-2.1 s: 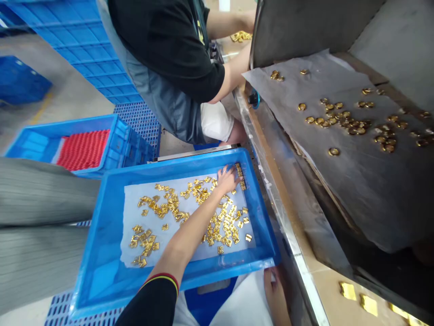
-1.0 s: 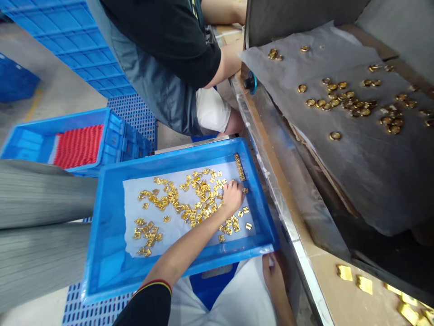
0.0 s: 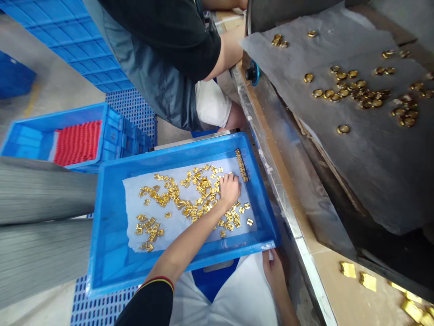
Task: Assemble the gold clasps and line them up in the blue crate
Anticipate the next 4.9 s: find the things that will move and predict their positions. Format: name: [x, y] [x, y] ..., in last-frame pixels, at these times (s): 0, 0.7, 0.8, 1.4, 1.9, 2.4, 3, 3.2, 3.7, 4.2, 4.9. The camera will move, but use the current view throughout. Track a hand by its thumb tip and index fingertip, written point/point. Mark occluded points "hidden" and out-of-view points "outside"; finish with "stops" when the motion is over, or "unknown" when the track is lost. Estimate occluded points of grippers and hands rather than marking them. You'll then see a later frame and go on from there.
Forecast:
small gold clasp: [247, 206] [247, 206] [247, 206] [247, 206] [247, 206] [247, 203] [246, 194] [245, 194] [246, 189] [246, 186] [248, 186]
left hand: [239, 183]/[239, 181] [236, 179]/[240, 176] [237, 177]/[241, 176] [240, 187]/[244, 187] [236, 183]/[242, 182] [247, 205]/[247, 199] [247, 195]/[243, 194] [246, 196]/[242, 192] [245, 192]/[244, 189] [246, 188]/[245, 185] [249, 227]/[253, 220]

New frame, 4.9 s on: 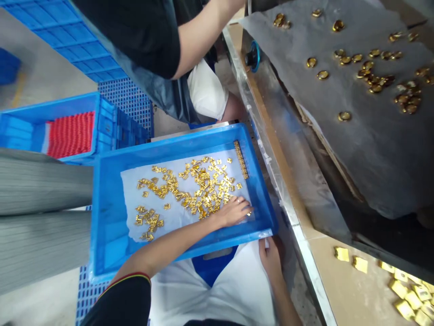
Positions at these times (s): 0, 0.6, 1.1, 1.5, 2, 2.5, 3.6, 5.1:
small gold clasp: [249, 212] [244, 187] [245, 185] [245, 182] stops
small gold clasp: hidden [239, 206] [239, 206] [239, 206] [239, 206] [238, 202] [246, 189] [249, 187]
left hand: [247, 217]/[251, 211] [244, 189]/[244, 186] [246, 187]/[242, 184] [246, 186]/[242, 182] [246, 184]/[242, 181] [240, 213]/[239, 205] [248, 192]/[245, 188] [247, 198]/[244, 195]

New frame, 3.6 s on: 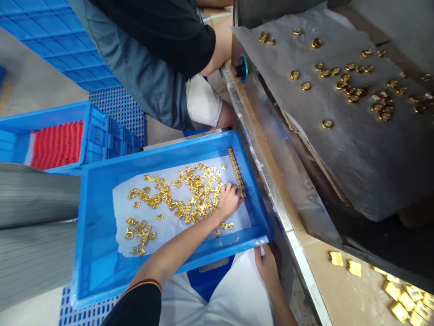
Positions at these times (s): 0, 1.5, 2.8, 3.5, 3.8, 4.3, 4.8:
small gold clasp: hidden hidden [234, 194] [243, 203] [246, 201] [248, 204] [248, 204]
left hand: [244, 197]/[240, 194] [243, 204]/[240, 201] [234, 197]/[232, 193] [247, 209]/[244, 203] [247, 207]/[245, 201] [231, 230]/[228, 222] [237, 223]/[235, 219]

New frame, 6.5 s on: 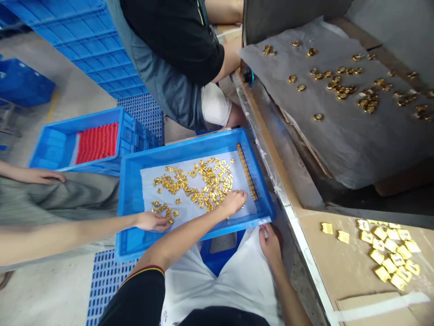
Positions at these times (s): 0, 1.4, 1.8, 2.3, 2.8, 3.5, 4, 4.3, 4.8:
left hand: [239, 198]/[242, 198] [254, 207]/[252, 204] [254, 206]/[251, 203] [231, 199]/[230, 199] [237, 196]/[241, 198] [248, 206]/[247, 206] [250, 208]/[248, 207] [252, 207]/[250, 208] [253, 206]/[251, 207]

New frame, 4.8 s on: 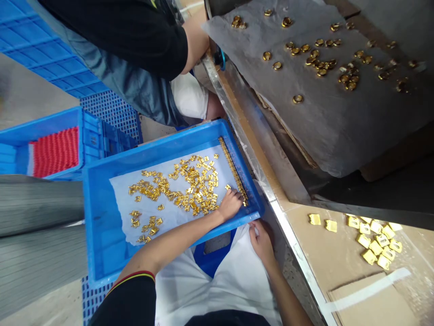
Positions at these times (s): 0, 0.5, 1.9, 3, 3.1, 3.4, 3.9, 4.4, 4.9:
left hand: [242, 201]/[240, 203] [243, 201]/[240, 202] [212, 143]/[214, 144] [209, 156]/[211, 156] [208, 159]/[210, 158] [206, 163]/[214, 164] [211, 161]/[216, 164] [212, 164]/[215, 164] [203, 168]/[210, 170]

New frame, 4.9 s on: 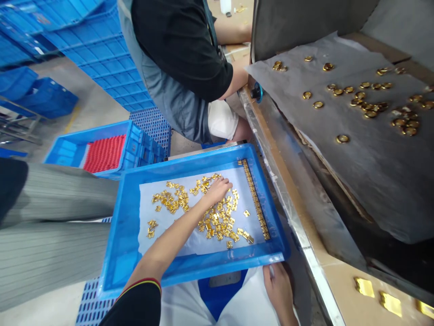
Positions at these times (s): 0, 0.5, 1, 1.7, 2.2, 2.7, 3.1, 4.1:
left hand: [224, 189]/[230, 191] [226, 193]/[237, 192] [236, 183]/[236, 177] [238, 174]/[237, 170] [238, 173]/[239, 169] [238, 174]/[240, 168] [237, 179]/[239, 178] [233, 211]/[234, 206]

